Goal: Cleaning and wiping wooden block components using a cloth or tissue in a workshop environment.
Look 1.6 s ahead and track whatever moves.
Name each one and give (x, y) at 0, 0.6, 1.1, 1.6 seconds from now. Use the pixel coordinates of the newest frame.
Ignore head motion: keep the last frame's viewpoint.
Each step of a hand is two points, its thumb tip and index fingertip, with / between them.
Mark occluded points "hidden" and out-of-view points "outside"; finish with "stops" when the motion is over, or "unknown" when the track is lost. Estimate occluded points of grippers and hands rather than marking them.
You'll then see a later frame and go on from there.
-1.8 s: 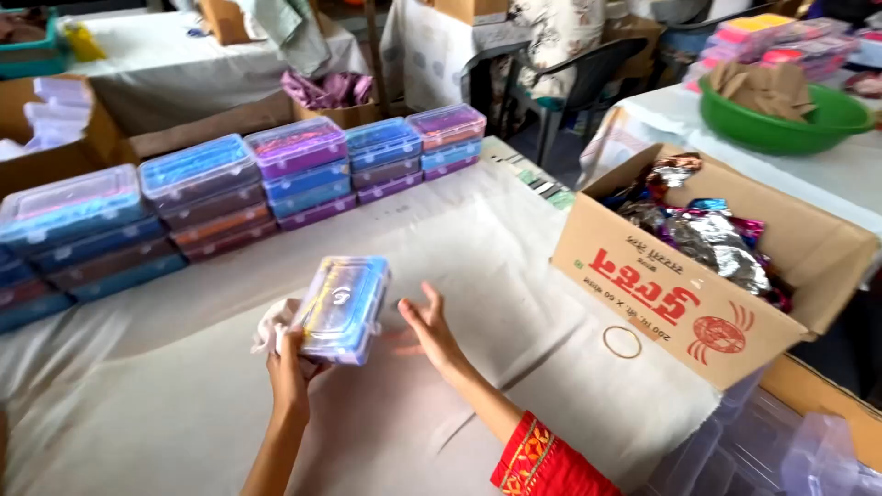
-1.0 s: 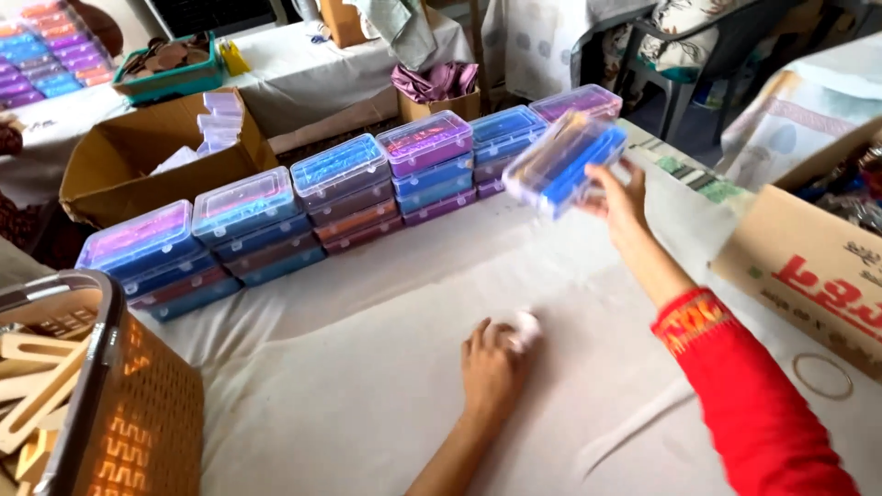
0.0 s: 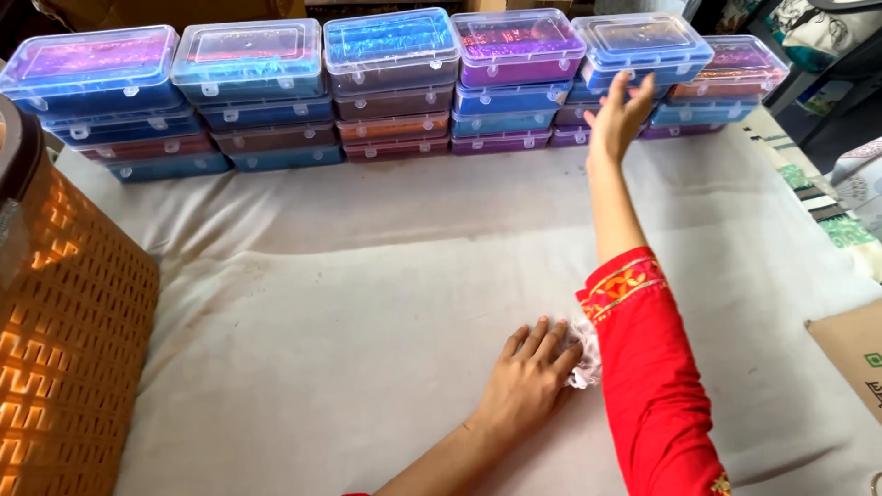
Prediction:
small white wiping cloth: (583, 353) (584, 330) (501, 355) (502, 353)
left hand: (569, 382)/(574, 345) (566, 363)/(571, 331) (495, 396)/(449, 344) outside
right hand: (621, 73)/(651, 72) (552, 213)/(536, 203) (517, 339)/(509, 327) (500, 382)/(504, 340)

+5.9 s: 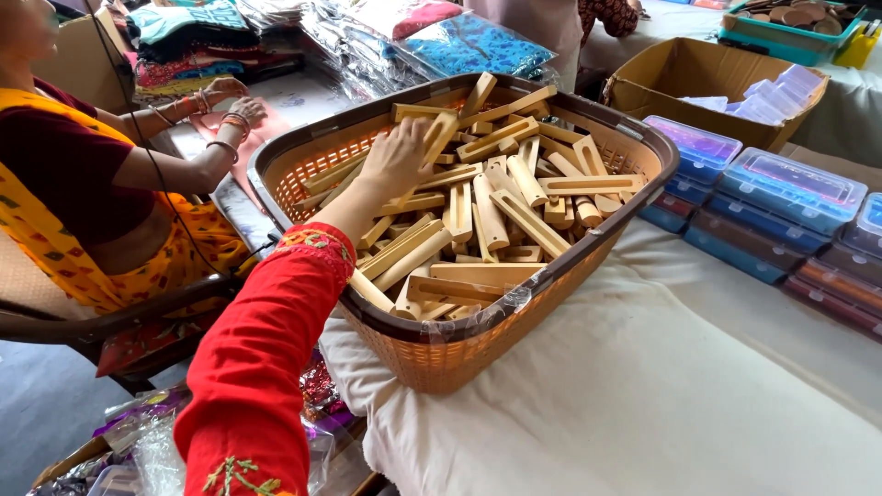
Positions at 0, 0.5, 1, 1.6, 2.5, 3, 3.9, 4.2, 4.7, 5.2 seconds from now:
slotted wooden block: hidden hidden (430, 154) (613, 183) (747, 439) (768, 443) (741, 461) (741, 466) (749, 466) (755, 457)
slotted wooden block: hidden hidden (431, 169) (640, 236) (753, 464) (769, 472) (749, 487) (749, 491) (756, 494) (762, 485)
left hand: (423, 177)/(420, 137) (415, 229)/(400, 187) (403, 179)/(402, 147) (548, 212)/(587, 157) (726, 475)/(723, 429) (737, 482)/(739, 433) outside/(715, 433) outside/(713, 433) outside/(711, 431) (710, 487)/(721, 429)

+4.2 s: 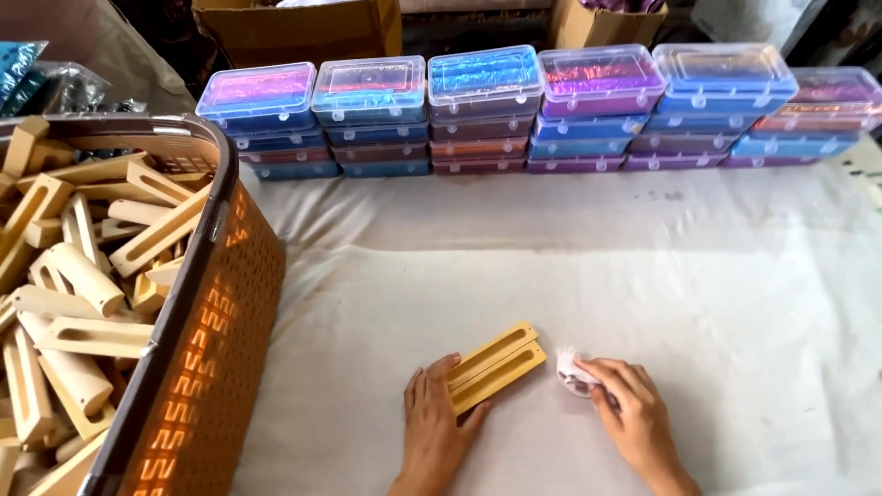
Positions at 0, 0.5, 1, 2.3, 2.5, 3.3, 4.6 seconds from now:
small white wiping cloth: (575, 372) (577, 363) (589, 354) (529, 385) (545, 384) (558, 364) (568, 339)
slotted wooden block: (488, 354) (492, 350) (489, 344) (538, 339) (538, 344) (502, 326) (502, 326)
slotted wooden block: (498, 376) (502, 374) (499, 369) (548, 384) (552, 384) (542, 356) (535, 366)
left hand: (484, 404)/(453, 355) (485, 407)/(450, 355) (473, 401)/(453, 351) (504, 373)/(499, 369) (499, 381)/(502, 361) (517, 392)/(495, 352) (510, 398)/(500, 343)
right hand: (593, 386)/(582, 358) (600, 373)/(586, 350) (611, 365)/(602, 343) (527, 407)/(523, 371) (539, 397)/(543, 371) (560, 368)/(572, 357) (585, 361)/(556, 348)

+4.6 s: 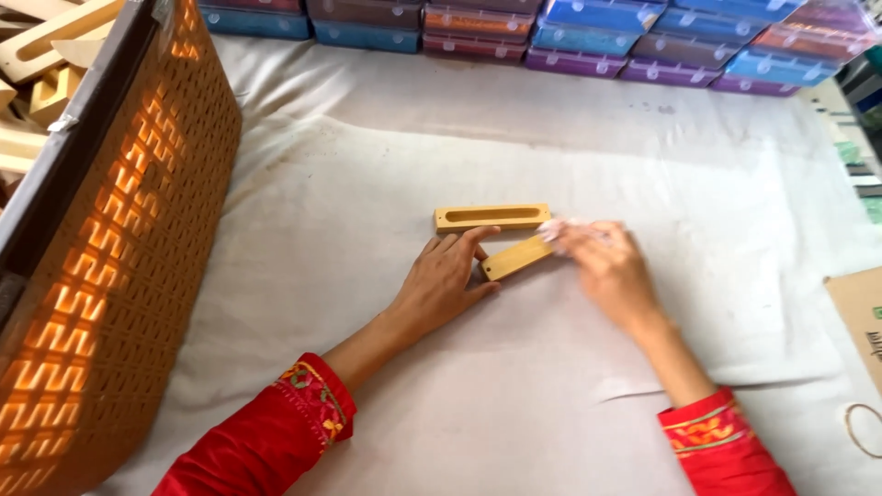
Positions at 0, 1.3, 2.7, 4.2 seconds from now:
small white wiping cloth: (561, 233) (575, 225) (541, 242) (510, 256)
left hand: (497, 287)/(493, 228) (501, 287)/(484, 259) (489, 276)/(491, 246) (497, 283)/(495, 245)
right hand: (574, 256)/(547, 241) (590, 253)/(568, 238) (566, 263)/(546, 248) (538, 279)/(524, 258)

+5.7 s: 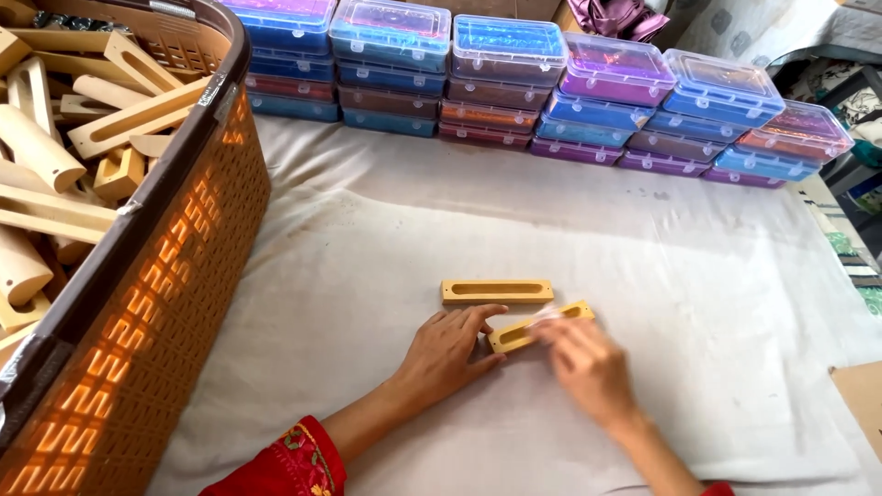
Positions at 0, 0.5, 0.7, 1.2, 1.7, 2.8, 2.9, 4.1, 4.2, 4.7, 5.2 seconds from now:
small white wiping cloth: (544, 321) (518, 336) (560, 318) (570, 318) (569, 299) (526, 322) (539, 316) (517, 329) (515, 326) (497, 328) (496, 332)
slotted wooden block: (540, 327) (542, 325) (535, 328) (536, 329) (536, 325) (540, 320) (538, 323) (537, 319) (536, 318) stops
left hand: (501, 359)/(501, 309) (502, 359)/(501, 313) (499, 360)/(500, 316) (499, 362)/(499, 314) (499, 360)/(495, 298) (501, 358)/(496, 325) (500, 359)/(495, 327) (501, 354)/(485, 327) (500, 354)/(484, 328) (491, 349)/(491, 310) (489, 344)/(494, 306)
right hand: (563, 339)/(547, 326) (541, 350)/(521, 329) (569, 338)/(550, 303) (575, 336)/(558, 310) (587, 331)/(557, 304) (563, 346)/(526, 331) (560, 342)/(532, 327) (554, 342)/(524, 326) (549, 347)/(514, 330) (548, 341)/(513, 321) (541, 351)/(506, 329)

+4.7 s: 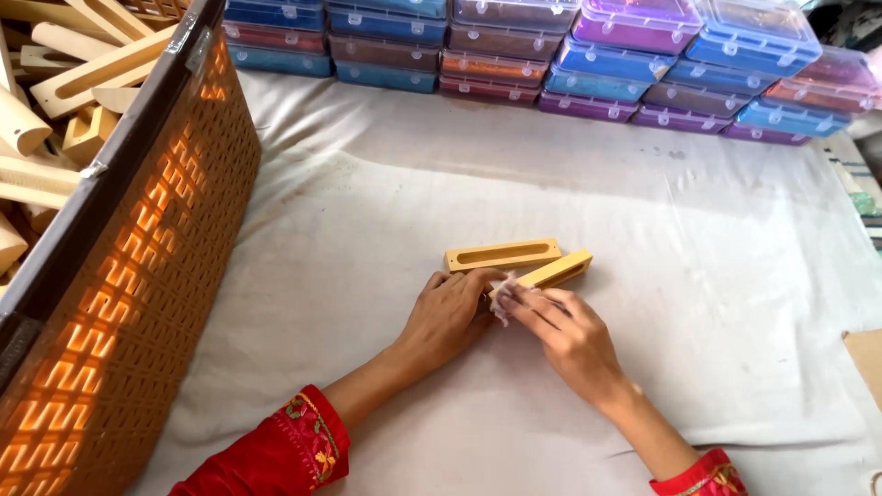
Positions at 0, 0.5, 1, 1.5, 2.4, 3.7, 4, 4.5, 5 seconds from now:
small white wiping cloth: (504, 298) (503, 302) (529, 288) (529, 304) (578, 274) (517, 297) (583, 270) stops
slotted wooden block: (543, 278) (546, 280) (552, 300) (551, 301) (545, 301) (544, 283) (539, 291) stops
left hand: (498, 319)/(498, 280) (496, 314)/(501, 275) (508, 334)/(504, 305) (509, 338)/(493, 308) (510, 337)/(489, 312) (503, 325)/(488, 295) stops
right hand: (558, 310)/(521, 290) (550, 320)/(513, 299) (565, 305)/(551, 278) (561, 323)/(547, 308) (582, 302)/(574, 290) (550, 326)/(529, 311) (587, 304)/(573, 291) (582, 305)/(567, 292) (588, 304)/(571, 284)

